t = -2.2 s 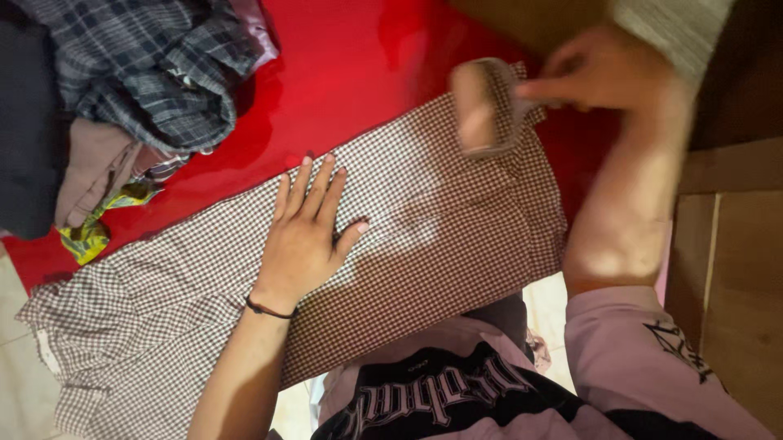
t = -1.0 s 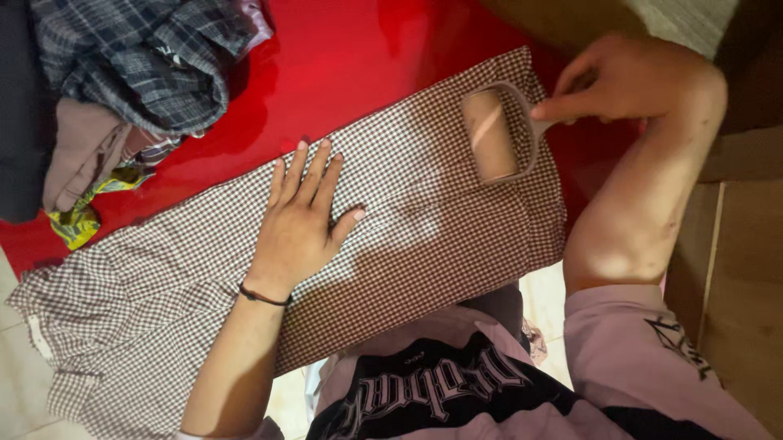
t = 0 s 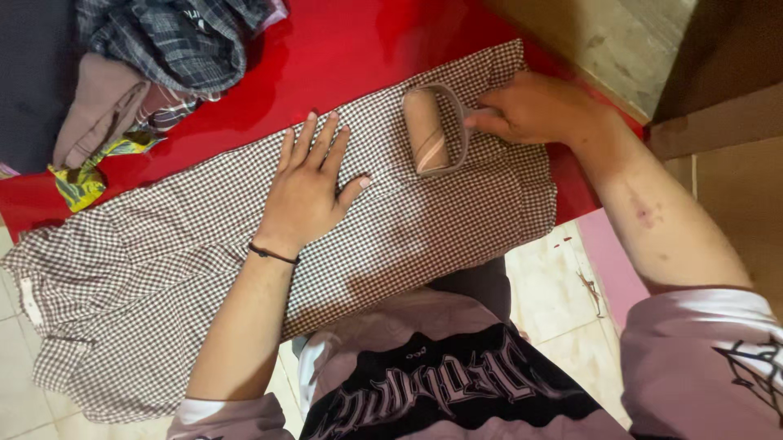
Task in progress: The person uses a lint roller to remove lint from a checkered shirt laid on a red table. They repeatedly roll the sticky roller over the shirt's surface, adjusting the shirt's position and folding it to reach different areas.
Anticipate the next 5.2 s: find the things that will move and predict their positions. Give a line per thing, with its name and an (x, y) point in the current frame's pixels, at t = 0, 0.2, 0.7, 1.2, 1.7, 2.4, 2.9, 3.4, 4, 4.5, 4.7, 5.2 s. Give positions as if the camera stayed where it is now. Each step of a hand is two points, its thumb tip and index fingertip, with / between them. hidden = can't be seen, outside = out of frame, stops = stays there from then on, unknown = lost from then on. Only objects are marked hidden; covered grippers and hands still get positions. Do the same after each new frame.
gray-handled lint roller: (437, 127) (446, 125) (479, 122) (495, 117) (479, 136) (411, 145) (396, 151) (364, 176) (254, 231) (240, 247) (195, 267) (153, 279)
left hand: (370, 180)/(344, 130) (371, 180)/(344, 130) (370, 182)/(345, 131) (366, 184)/(340, 134) (289, 230)/(260, 178) (267, 242)/(227, 189) (273, 267)/(188, 205) (231, 279)/(190, 255) (189, 318)/(164, 301) (173, 340)/(137, 322) (162, 341)/(131, 321) (154, 347)/(124, 327)
right hand: (474, 119)/(495, 119) (479, 129)/(488, 111) (508, 125)/(540, 122) (523, 118)/(550, 110) (505, 137)/(527, 129) (436, 145)/(455, 128) (427, 154)/(452, 133) (382, 182)/(404, 158) (283, 230)/(326, 217) (259, 251)/(298, 240) (225, 269)/(263, 258) (182, 281)/(224, 264)

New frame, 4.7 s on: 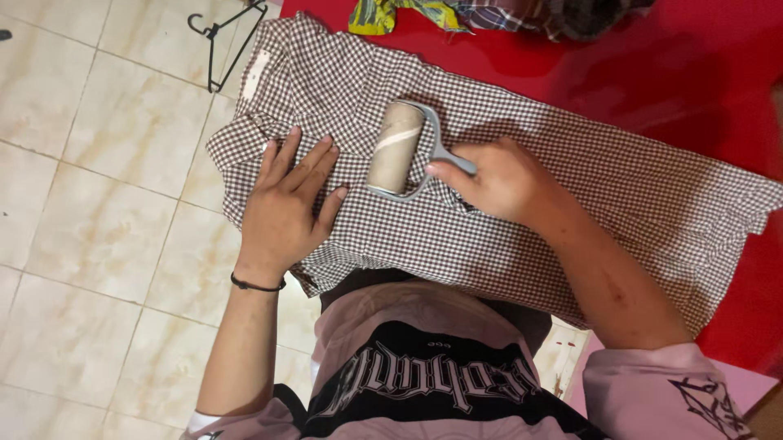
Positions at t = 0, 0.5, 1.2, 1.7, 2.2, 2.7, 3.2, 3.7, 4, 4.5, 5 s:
gray-handled lint roller: (407, 150) (371, 132) (348, 124) (318, 105) (331, 83) (322, 79) (399, 116) (455, 133) (411, 116) (403, 122) (516, 155)
left hand: (344, 189)/(333, 151) (332, 188)/(321, 150) (301, 188)/(267, 140) (303, 189)/(267, 145) (306, 190)/(262, 141) (313, 192)/(264, 145) (313, 180)/(285, 130) (326, 149)/(312, 110) (334, 140)/(320, 99) (348, 137)/(334, 99) (422, 152)/(413, 107)
right hand: (438, 175)/(463, 190) (403, 155)/(433, 169) (373, 154)/(407, 160) (358, 132)/(379, 124) (360, 113)/(369, 99) (353, 106)/(363, 99) (427, 145)/(428, 120) (477, 158)/(474, 133) (447, 141)/(446, 124) (433, 147)/(432, 128) (544, 181)/(534, 169)

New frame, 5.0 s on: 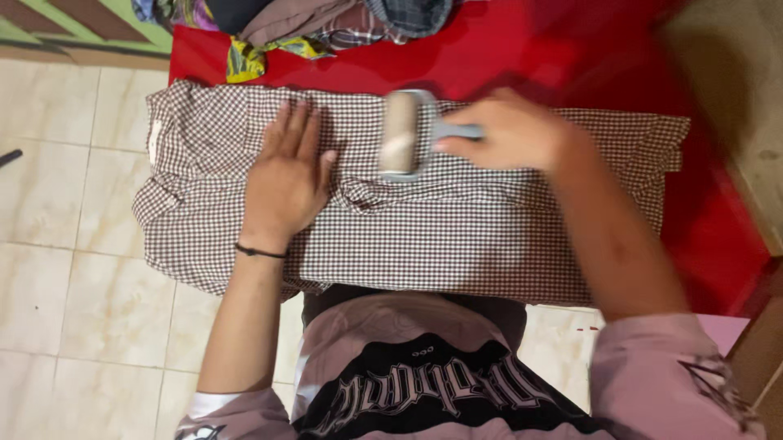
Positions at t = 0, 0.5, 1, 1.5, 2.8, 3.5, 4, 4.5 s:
gray-handled lint roller: (411, 133) (534, 136) (593, 152) (570, 125) (553, 141) (578, 105) (588, 52) (363, 140)
brown and white checkered shirt: (398, 196) (398, 196) (398, 196) (398, 196) (433, 176) (444, 162) (446, 139) (398, 111)
left hand: (329, 153)/(311, 115) (401, 154)/(399, 116) (451, 154)/(450, 115) (488, 128)/(489, 87) (362, 146)/(332, 90) (359, 138)/(320, 77) (356, 105)/(316, 48) (240, 199)/(187, 170)
right hand: (441, 150)/(435, 142) (563, 155)/(555, 143) (627, 171)/(611, 160) (603, 147)/(596, 147) (581, 175)/(593, 138) (586, 156)/(625, 108) (604, 114)/(640, 66) (412, 158)/(402, 126)

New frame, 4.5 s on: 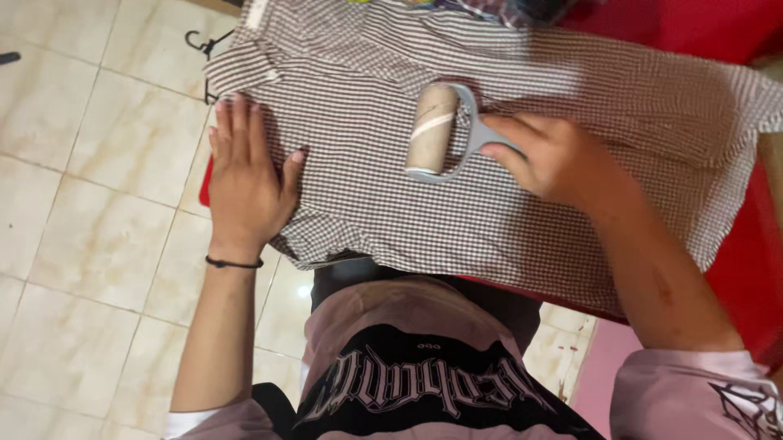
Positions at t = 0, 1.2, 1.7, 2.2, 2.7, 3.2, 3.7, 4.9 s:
gray-handled lint roller: (445, 131) (317, 84) (319, 84) (283, 102) (331, 100) (348, 101) (419, 126) (454, 145)
left hand: (302, 155)/(258, 110) (278, 168)/(245, 130) (292, 175)/(235, 126) (299, 181)/(232, 125) (268, 115)/(233, 70) (258, 105)/(242, 70) (249, 103)/(246, 78) (247, 110)/(246, 71)
right hand: (490, 163)/(488, 129) (348, 103)/(342, 84) (357, 102)/(354, 89) (321, 110)/(321, 93) (368, 115)/(366, 108) (379, 115)/(373, 96) (447, 137)/(444, 121) (481, 162)/(470, 145)

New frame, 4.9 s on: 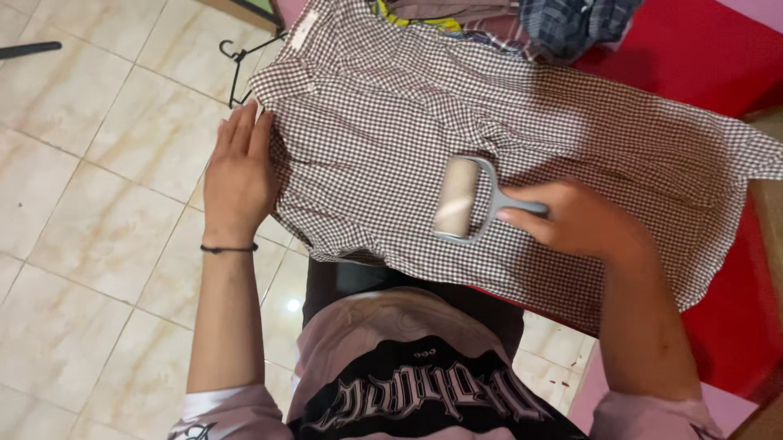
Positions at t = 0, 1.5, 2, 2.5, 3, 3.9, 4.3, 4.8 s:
gray-handled lint roller: (469, 198) (535, 219) (592, 249) (592, 247) (575, 239) (652, 278) (628, 251) (566, 204)
left hand: (267, 147)/(270, 111) (443, 184)/(443, 153) (455, 200)/(451, 158) (474, 211)/(476, 168) (486, 210)/(485, 166) (562, 270)/(566, 219) (517, 221)/(515, 165) (478, 204)/(472, 149)
right hand: (495, 218)/(483, 197) (564, 243)/(548, 235) (618, 268)/(613, 261) (623, 270)/(607, 262) (609, 263)/(595, 246) (684, 303)/(674, 284) (662, 278)/(655, 268) (602, 233)/(593, 217)

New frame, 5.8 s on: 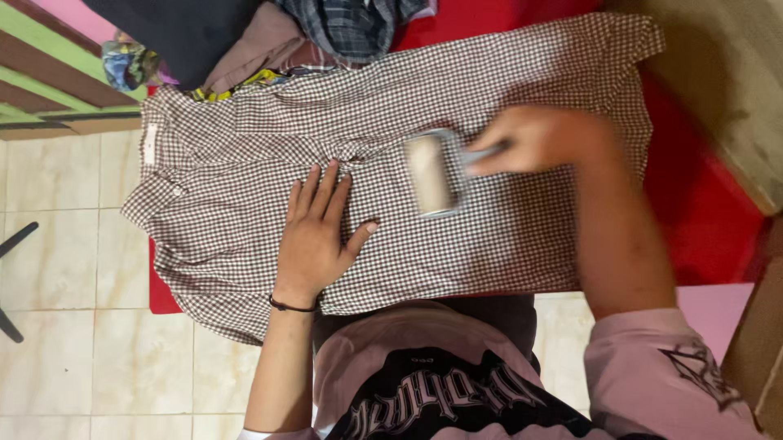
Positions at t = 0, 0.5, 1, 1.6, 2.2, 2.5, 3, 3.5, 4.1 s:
gray-handled lint roller: (439, 172) (519, 157) (552, 153) (630, 148) (642, 143) (628, 132) (516, 122) (416, 143) (310, 195)
left hand: (375, 224)/(345, 179) (373, 220)/(345, 178) (377, 217)/(346, 177) (491, 229)/(474, 164) (527, 233)/(514, 166) (479, 215)/(461, 158) (374, 223)/(346, 177) (277, 230)/(243, 196) (236, 247)/(210, 218)
right hand: (477, 176)/(470, 165) (549, 162)/(554, 152) (590, 159)/(596, 158) (667, 155)/(671, 160) (685, 159)/(688, 166) (676, 147)/(679, 143) (567, 130)/(573, 117) (457, 139)/(462, 121) (343, 187)/(338, 180)

